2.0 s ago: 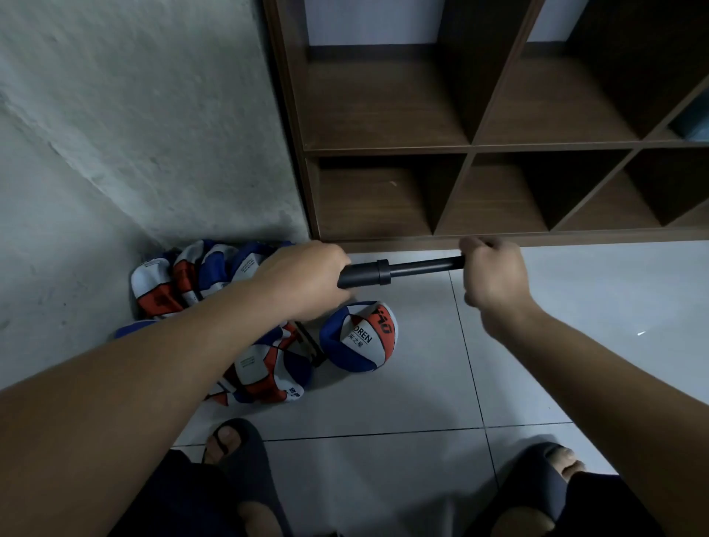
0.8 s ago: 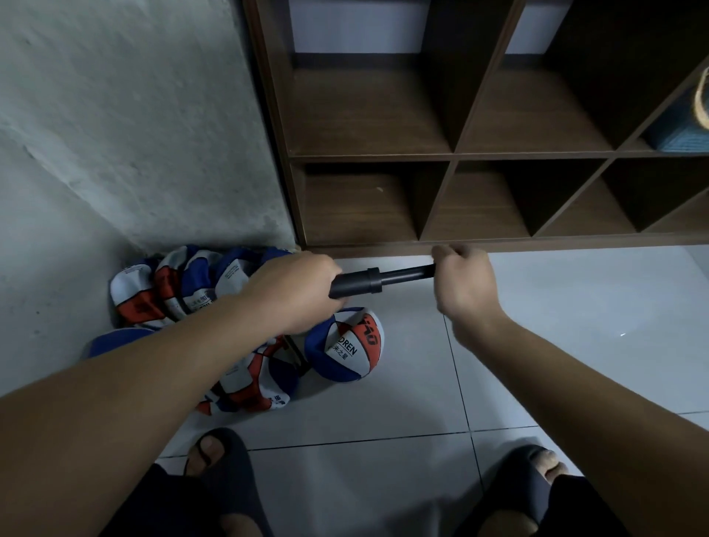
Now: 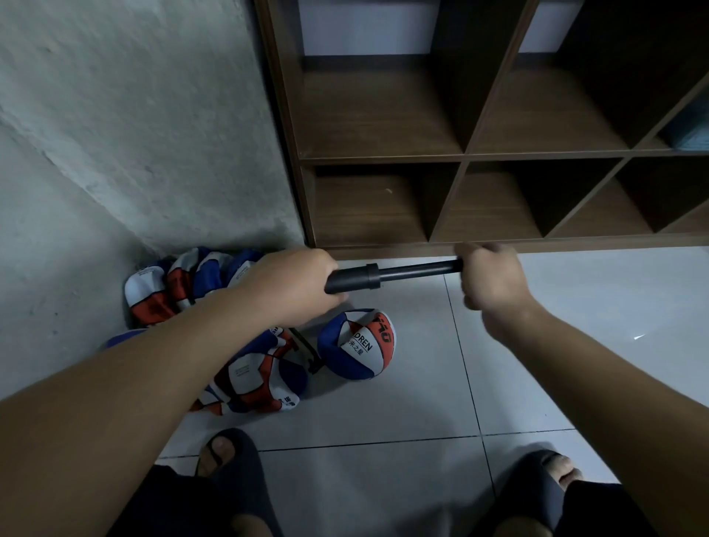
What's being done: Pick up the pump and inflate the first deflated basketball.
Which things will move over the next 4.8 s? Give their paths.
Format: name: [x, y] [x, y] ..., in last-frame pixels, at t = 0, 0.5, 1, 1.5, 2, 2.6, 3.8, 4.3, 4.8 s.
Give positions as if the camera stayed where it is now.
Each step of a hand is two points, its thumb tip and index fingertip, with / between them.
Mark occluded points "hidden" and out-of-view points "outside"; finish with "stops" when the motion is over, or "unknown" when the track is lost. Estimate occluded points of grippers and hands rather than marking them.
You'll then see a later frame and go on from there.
black hand pump: [354, 279] [370, 290] [365, 282] [371, 290] [374, 289] [373, 293] [377, 288] [353, 272] [379, 299]
left hand: [347, 292]/[329, 297] [357, 297]/[338, 305] [353, 294]/[335, 301] [361, 299]/[342, 309] [359, 297]/[343, 305] [356, 301]/[341, 305] [365, 298]/[347, 302] [347, 287]/[326, 293] [369, 306]/[351, 312]
right hand: [459, 256]/[461, 262] [423, 261]/[420, 284] [435, 252]/[431, 273] [434, 257]/[427, 280] [421, 259]/[415, 281] [418, 273]/[416, 292] [418, 262]/[408, 281] [478, 261]/[485, 255] [426, 268]/[416, 289]

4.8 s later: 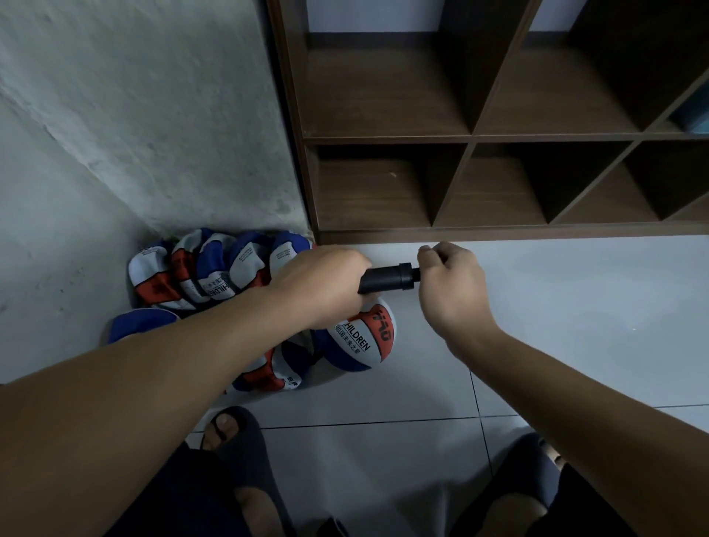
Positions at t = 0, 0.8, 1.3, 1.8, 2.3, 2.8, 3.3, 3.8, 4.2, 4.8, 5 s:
black hand pump: [383, 279] [371, 262] [383, 268] [367, 269] [382, 278] [362, 269] [376, 287] [356, 261] [379, 283] [353, 261] [363, 270]
left hand: [373, 286]/[355, 291] [353, 268]/[339, 276] [365, 277]/[351, 282] [353, 277]/[334, 284] [368, 288]/[351, 293] [350, 277]/[332, 285] [357, 291]/[343, 296] [345, 272]/[327, 277] [365, 288]/[347, 292] [340, 273]/[325, 277] [345, 277]/[331, 284]
right hand: [431, 248]/[420, 269] [457, 242]/[450, 259] [424, 244]/[414, 266] [453, 248]/[450, 271] [423, 252]/[415, 274] [454, 255]/[447, 267] [413, 269]/[406, 287] [468, 253]/[464, 257] [418, 263]/[410, 283] [469, 251]/[470, 257] [452, 247]/[454, 266]

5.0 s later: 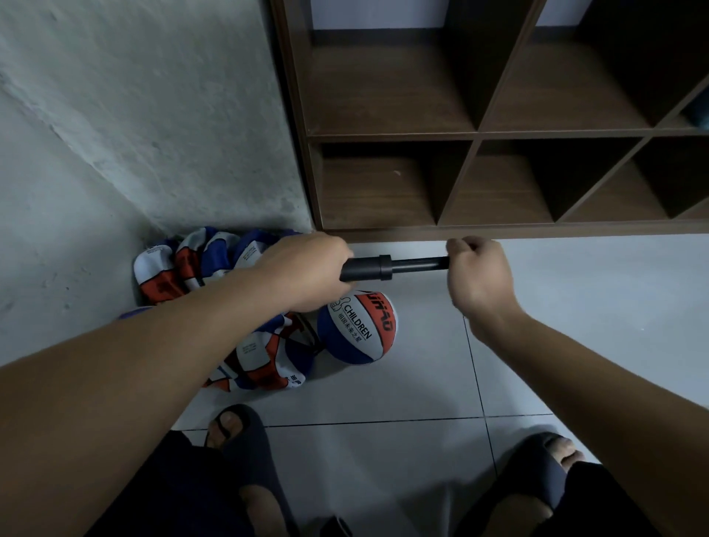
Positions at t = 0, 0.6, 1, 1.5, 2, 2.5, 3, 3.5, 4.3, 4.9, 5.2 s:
black hand pump: [367, 269] [384, 279] [354, 253] [384, 278] [348, 261] [377, 287] [368, 283] [368, 279] [350, 273] [381, 286] [376, 280]
left hand: [348, 276]/[335, 283] [370, 287]/[356, 290] [339, 262]/[326, 271] [362, 283]/[352, 290] [331, 270]/[321, 275] [347, 289]/[345, 292] [344, 287]/[336, 295] [345, 281]/[339, 286] [336, 278]/[316, 289] [360, 293]/[348, 298] [358, 289]/[342, 295]
right hand: [457, 246]/[459, 265] [419, 253]/[416, 278] [474, 241]/[485, 253] [430, 257]/[419, 275] [458, 238]/[455, 264] [418, 279]/[416, 294] [433, 270]/[427, 290] [440, 270]/[436, 286] [467, 267]/[478, 273] [423, 264]/[415, 286] [428, 260]/[425, 282]

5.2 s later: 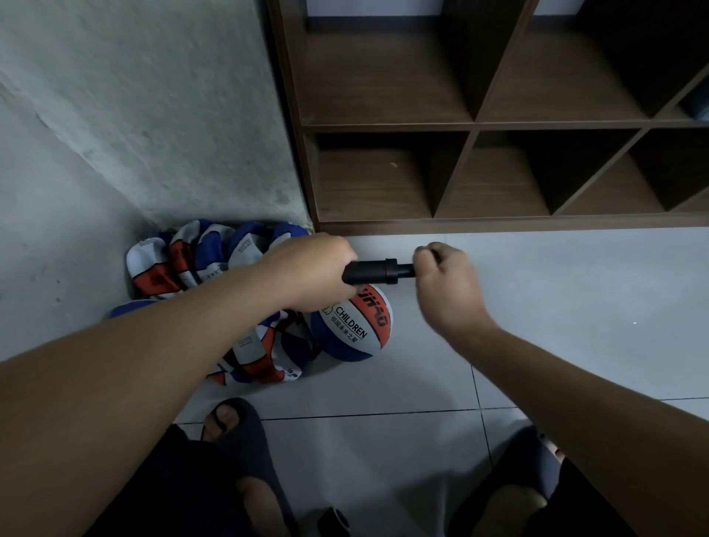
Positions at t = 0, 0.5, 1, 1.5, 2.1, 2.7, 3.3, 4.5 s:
black hand pump: [371, 272] [359, 267] [376, 270] [347, 260] [376, 276] [355, 269] [375, 282] [377, 291]
left hand: [353, 281]/[337, 287] [346, 273]/[331, 280] [362, 278]/[347, 283] [337, 266]/[318, 276] [356, 281]/[344, 288] [338, 277]/[331, 284] [349, 289]/[342, 296] [354, 295]/[346, 301]
right hand: [424, 252]/[421, 274] [432, 248]/[430, 272] [416, 249]/[412, 272] [457, 244]/[463, 255] [415, 254]/[414, 276] [460, 246]/[464, 259] [411, 258]/[409, 284] [417, 271]/[403, 288]

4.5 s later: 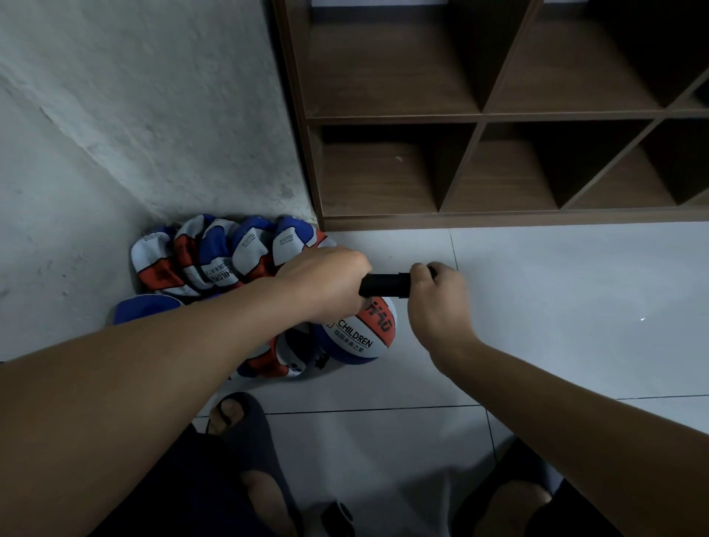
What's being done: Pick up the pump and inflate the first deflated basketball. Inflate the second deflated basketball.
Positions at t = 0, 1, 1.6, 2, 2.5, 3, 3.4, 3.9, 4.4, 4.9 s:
black hand pump: [382, 286] [370, 266] [321, 238] [300, 245] [325, 269] [350, 258] [337, 213] [345, 156] [287, 148] [218, 159]
red, white and blue basketball: [354, 326] [354, 326] [342, 308] [364, 304] [361, 306] [371, 305] [406, 308] [488, 232] [484, 236] [483, 238]
red, white and blue basketball: [299, 238] [299, 238] [299, 238] [299, 238] [299, 238] [299, 238] [299, 238] [299, 238] [299, 238] [277, 205]
left hand: [360, 289]/[351, 296] [356, 273]/[341, 283] [312, 254]/[298, 263] [297, 261]/[273, 269] [331, 292]/[313, 296] [350, 293]/[336, 285] [344, 254]/[333, 246] [354, 201]/[351, 192] [296, 184]/[296, 172] [220, 199]/[220, 187]
right hand: [423, 265]/[409, 282] [409, 245]/[400, 266] [350, 311]/[328, 274] [365, 348]/[346, 268] [339, 334]/[364, 264] [343, 321]/[366, 257] [378, 325]/[406, 267] [457, 244]/[501, 199] [458, 240]/[500, 191] [322, 246]/[302, 207]

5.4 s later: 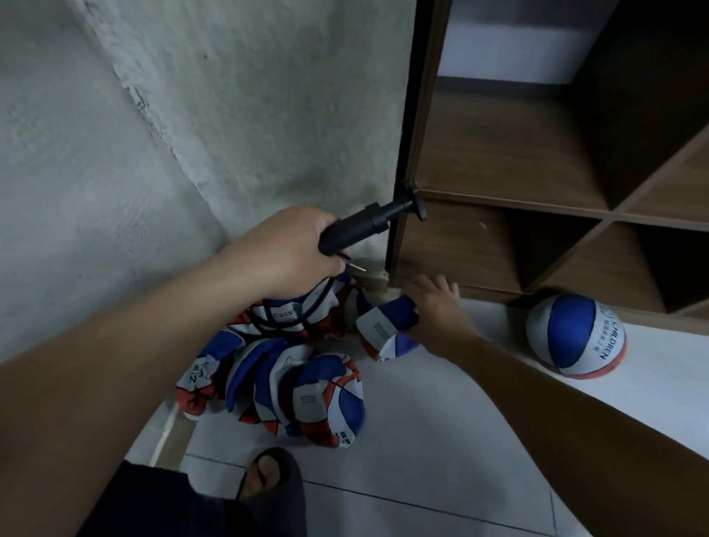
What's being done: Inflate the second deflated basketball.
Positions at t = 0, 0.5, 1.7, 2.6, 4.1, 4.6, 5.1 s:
black hand pump: [354, 228] [455, 274] [472, 296] [478, 326] [466, 387] [437, 380] [461, 375]
red, white and blue basketball: [390, 327] [464, 397] [473, 399] [471, 394] [445, 442] stops
left hand: [346, 261]/[353, 251] [447, 321]/[446, 297] [454, 330]/[463, 321] [454, 356]/[461, 345] [450, 402]/[439, 390] [435, 399]/[411, 394] [453, 386]/[440, 383]
right hand: [402, 324]/[404, 305] [449, 380]/[477, 353] [456, 363]/[474, 351] [437, 372]/[469, 358] [525, 367]/[522, 385] [574, 357]/[559, 380] [533, 349]/[530, 382]

